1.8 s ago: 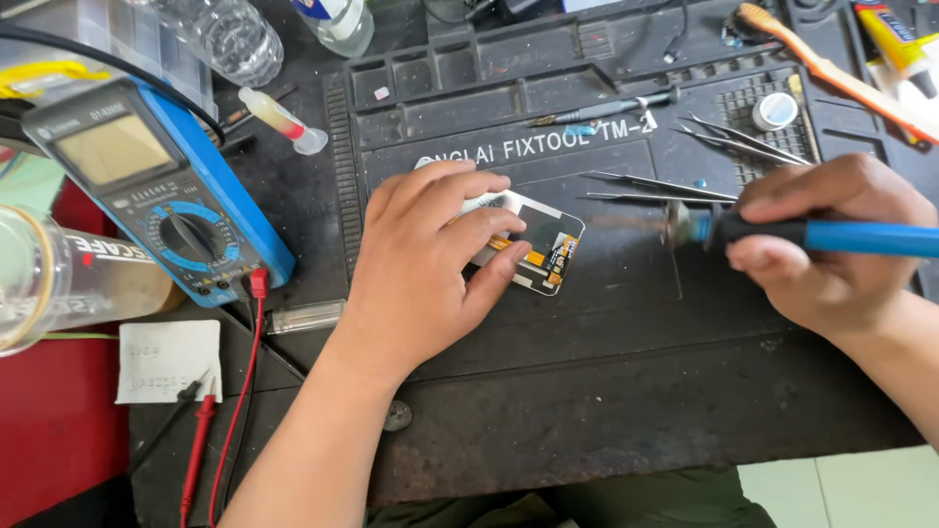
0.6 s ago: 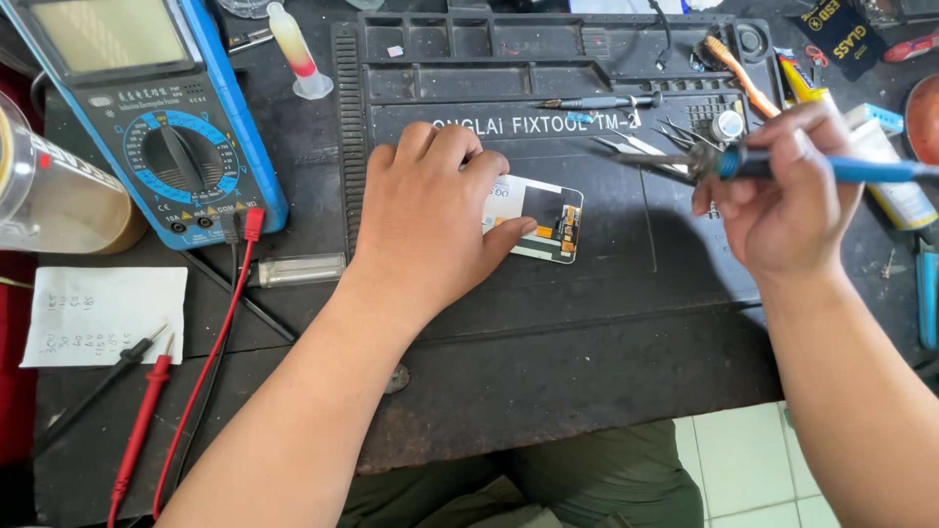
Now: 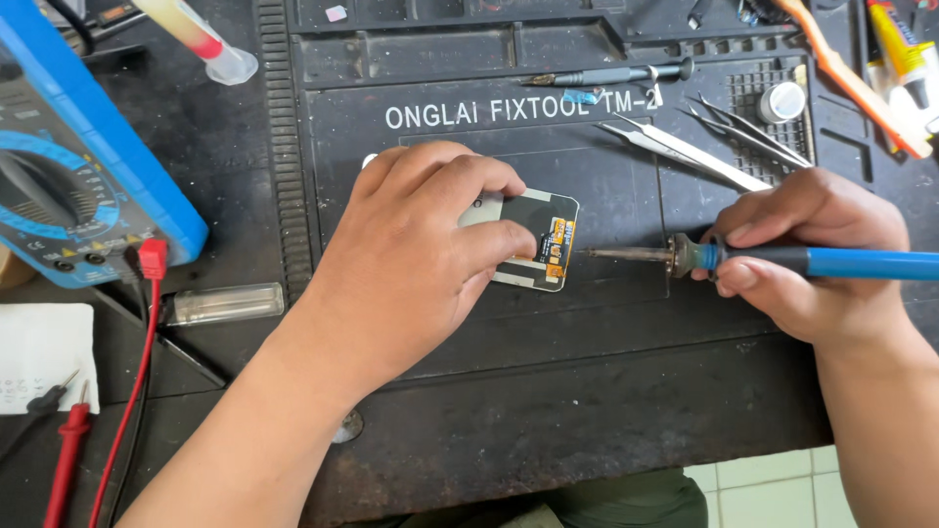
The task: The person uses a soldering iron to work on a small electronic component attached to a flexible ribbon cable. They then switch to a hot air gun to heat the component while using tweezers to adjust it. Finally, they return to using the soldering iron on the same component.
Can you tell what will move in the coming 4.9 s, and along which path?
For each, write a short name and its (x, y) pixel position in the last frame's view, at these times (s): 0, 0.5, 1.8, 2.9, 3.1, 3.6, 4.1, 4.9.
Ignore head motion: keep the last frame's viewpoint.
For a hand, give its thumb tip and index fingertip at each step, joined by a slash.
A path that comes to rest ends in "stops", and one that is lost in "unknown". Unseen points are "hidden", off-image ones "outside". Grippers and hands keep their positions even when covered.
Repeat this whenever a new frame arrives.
blue soldering iron: (785, 261) (767, 278) (732, 365) stops
phone screen with orange ribbon cable: (496, 223) (497, 224) (507, 250) stops
left hand: (484, 250)/(518, 254) (486, 274)/(523, 259) (522, 324)/(541, 257) (523, 306)/(540, 260) (521, 303)/(539, 260) stops
right hand: (720, 272)/(747, 244) (713, 279)/(738, 264) (688, 346)/(726, 342) (683, 345)/(719, 343) stops

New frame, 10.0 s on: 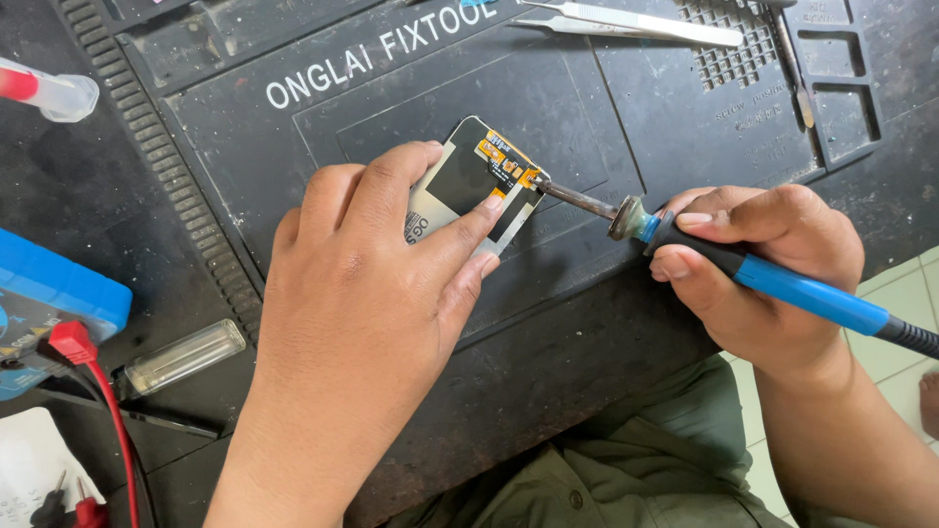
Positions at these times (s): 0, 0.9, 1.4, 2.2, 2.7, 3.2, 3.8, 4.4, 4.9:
blue soldering iron: (722, 258) (725, 255) (721, 259) (728, 258) (725, 260) (727, 258) (736, 257) (805, 243) outside
left hand: (477, 256)/(488, 210) (477, 259)/(487, 211) (477, 259)/(488, 206) (477, 259)/(490, 209) (478, 261)/(489, 207) (477, 258)/(489, 207) (479, 259)/(491, 208) (473, 263)/(486, 213) (474, 285)/(482, 220)
right hand: (665, 255)/(702, 238) (669, 249)/(708, 234) (663, 256)/(702, 242) (674, 256)/(712, 233) (669, 258)/(707, 241) (669, 258)/(708, 235) (683, 252)/(717, 230) (754, 215)/(797, 201) outside

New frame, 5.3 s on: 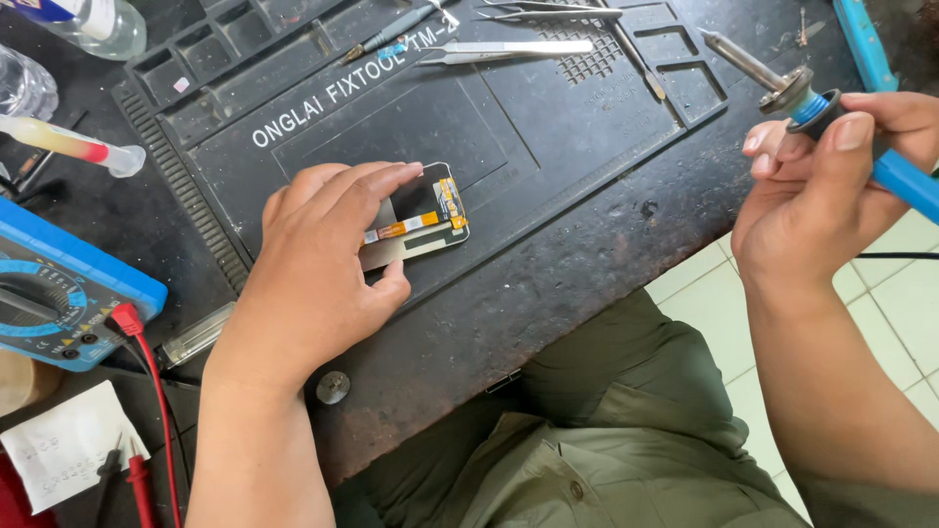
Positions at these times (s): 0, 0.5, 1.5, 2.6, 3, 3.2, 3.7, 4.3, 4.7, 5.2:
blue soldering iron: (858, 147) (816, 133) (830, 139) (848, 113) (769, 143) (679, 162) (645, 179) (645, 161) (635, 198) (631, 200)
phone screen with orange ribbon cable: (389, 223) (381, 222) (381, 222) (377, 226) (409, 206) (406, 202) (422, 190) stops
straight silver tweezers: (508, 50) (508, 50) (381, 87) (362, 90) stops
left hand: (385, 270)/(420, 173) (389, 197)/(378, 161) (333, 97)/(333, 89) (364, 272)/(371, 195) (418, 249)/(394, 170) (448, 244)/(406, 157) (465, 242)/(454, 199) (448, 232)/(447, 186) stops
right hand: (856, 121)/(851, 115) (817, 106)/(809, 106) (851, 114)/(818, 115) (895, 95)/(840, 91) (752, 117)/(763, 126) (645, 130)/(674, 142) (607, 149)/(633, 165) (593, 159)/(633, 150) (597, 181)/(630, 180) (590, 181)/(627, 181)

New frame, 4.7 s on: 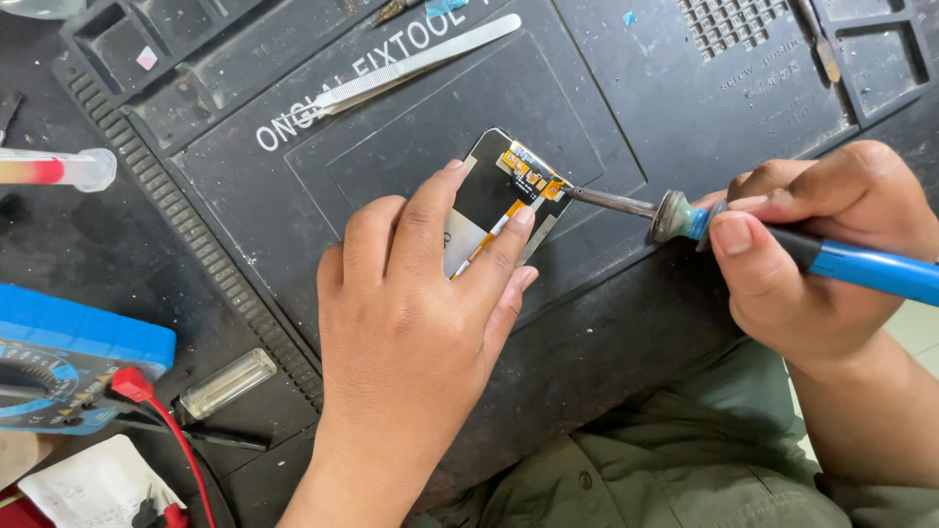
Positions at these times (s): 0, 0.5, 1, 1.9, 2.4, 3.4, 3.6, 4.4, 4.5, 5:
right hand: (734, 217)/(780, 216) (720, 213)/(774, 215) (715, 213)/(765, 215) (721, 210)/(774, 211) (716, 214)/(765, 211) (718, 206)/(774, 209) (715, 205)/(772, 210) (719, 208)/(770, 207) (718, 206)/(772, 206) (712, 212)/(760, 209)

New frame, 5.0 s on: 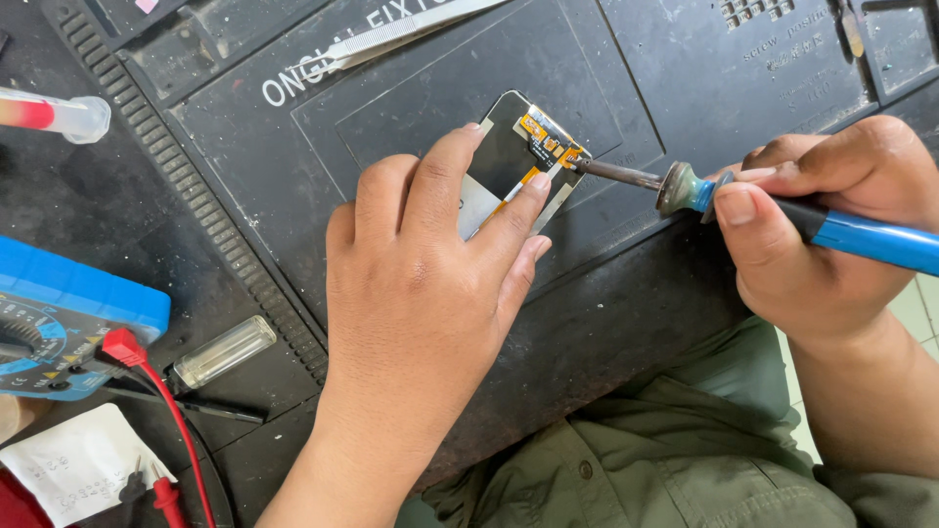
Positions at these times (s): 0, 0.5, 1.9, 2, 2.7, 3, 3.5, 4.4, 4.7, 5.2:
phone screen with orange ribbon cable: (490, 191) (489, 191) (449, 158) stops
left hand: (527, 238)/(535, 185) (526, 237)/(535, 185) (448, 243)/(488, 234) (447, 243)/(486, 235) (449, 244)/(487, 232) (449, 244)/(489, 235) (444, 242)/(491, 231) stops
right hand: (731, 185)/(779, 183) (750, 177)/(806, 173) (746, 215)/(765, 198) (743, 213)/(762, 196) (736, 215)/(759, 197) (738, 215)/(758, 196) (731, 216)/(764, 199) (726, 214)/(762, 210) (727, 211)/(762, 211) (724, 205)/(758, 200)

